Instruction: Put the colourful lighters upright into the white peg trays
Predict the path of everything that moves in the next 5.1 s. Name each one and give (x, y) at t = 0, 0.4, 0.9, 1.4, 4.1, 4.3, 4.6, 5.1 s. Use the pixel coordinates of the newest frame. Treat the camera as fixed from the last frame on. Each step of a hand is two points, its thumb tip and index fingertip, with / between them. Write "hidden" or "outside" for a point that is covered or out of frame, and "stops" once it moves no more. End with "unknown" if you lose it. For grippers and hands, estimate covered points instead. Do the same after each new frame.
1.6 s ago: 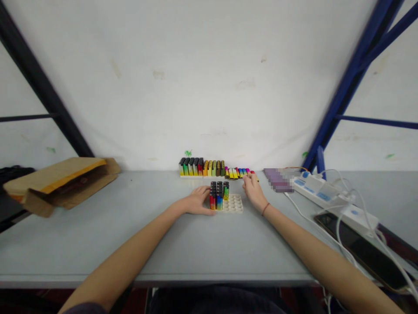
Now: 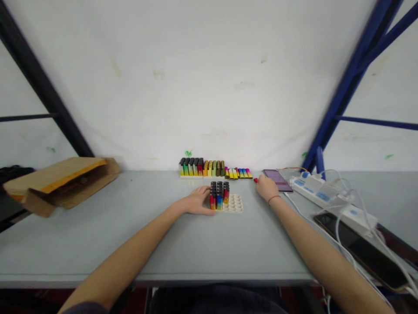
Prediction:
red and yellow lighter: (257, 181) (254, 176) (250, 184) (252, 183) hidden (248, 184) (235, 195) (227, 199)
right hand: (259, 182)/(259, 182) (251, 177)/(249, 176) (250, 174)/(249, 185) (253, 177)/(253, 185) unknown

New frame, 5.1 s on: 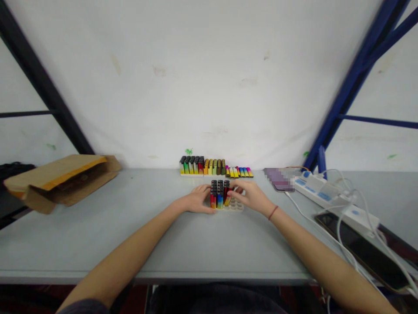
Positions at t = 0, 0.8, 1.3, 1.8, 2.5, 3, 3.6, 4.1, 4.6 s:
magenta and yellow lighter: (250, 172) (250, 172) (253, 179) (250, 181) (245, 186) (246, 185) (249, 184) (250, 184) (239, 192)
blue and yellow lighter: (246, 172) (246, 172) (248, 176) (252, 178) stops
right hand: (228, 194)/(229, 190) (247, 183)/(246, 174) (252, 182)/(252, 181) unknown

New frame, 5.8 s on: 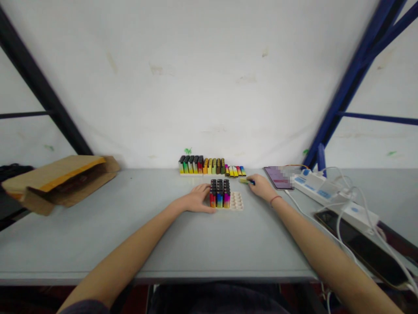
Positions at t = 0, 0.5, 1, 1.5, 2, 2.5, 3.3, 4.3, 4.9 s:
blue and yellow lighter: (247, 181) (249, 179) (247, 177) (245, 176) (251, 179) (251, 179) (250, 180) (240, 181) (232, 188)
right hand: (250, 183)/(246, 180) (247, 178)/(246, 168) (243, 179)/(241, 180) (239, 177)/(240, 178) (244, 177)/(250, 186) (244, 175)/(250, 186) (243, 177)/(249, 187) (239, 175)/(237, 176) (235, 184)/(231, 181)

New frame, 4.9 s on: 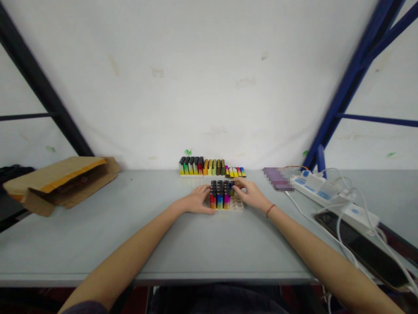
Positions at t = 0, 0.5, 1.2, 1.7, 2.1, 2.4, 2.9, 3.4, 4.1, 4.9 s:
blue and yellow lighter: (243, 172) (247, 179) (249, 182) (248, 180) (253, 181) (252, 181) (251, 181) (250, 183) (237, 187) (233, 191)
right hand: (235, 185)/(231, 182) (246, 181)/(245, 180) (243, 181)/(243, 183) (247, 173)/(245, 183) (253, 176)/(253, 184) (253, 175)/(251, 185) (252, 175)/(251, 185) (251, 174)/(250, 186) (236, 180)/(235, 181) (239, 179)/(235, 177)

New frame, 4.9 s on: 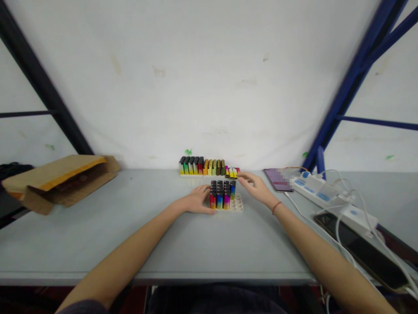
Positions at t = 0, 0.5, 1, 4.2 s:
red and yellow lighter: (238, 171) (244, 175) (247, 179) (245, 180)
right hand: (240, 179)/(236, 178) (242, 179)/(243, 183) (250, 183)/(247, 184) (245, 171)/(245, 179)

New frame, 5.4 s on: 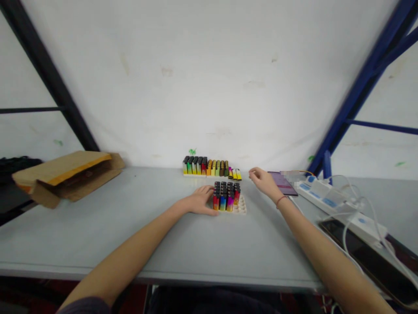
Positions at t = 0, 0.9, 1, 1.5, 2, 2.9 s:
green and yellow lighter: hidden (239, 172) (240, 172) (247, 176) stops
right hand: (248, 175)/(246, 175) (243, 174)/(244, 173) (243, 174)/(244, 172) (250, 172)/(248, 173) (234, 179)/(231, 173) (232, 176)/(235, 174)

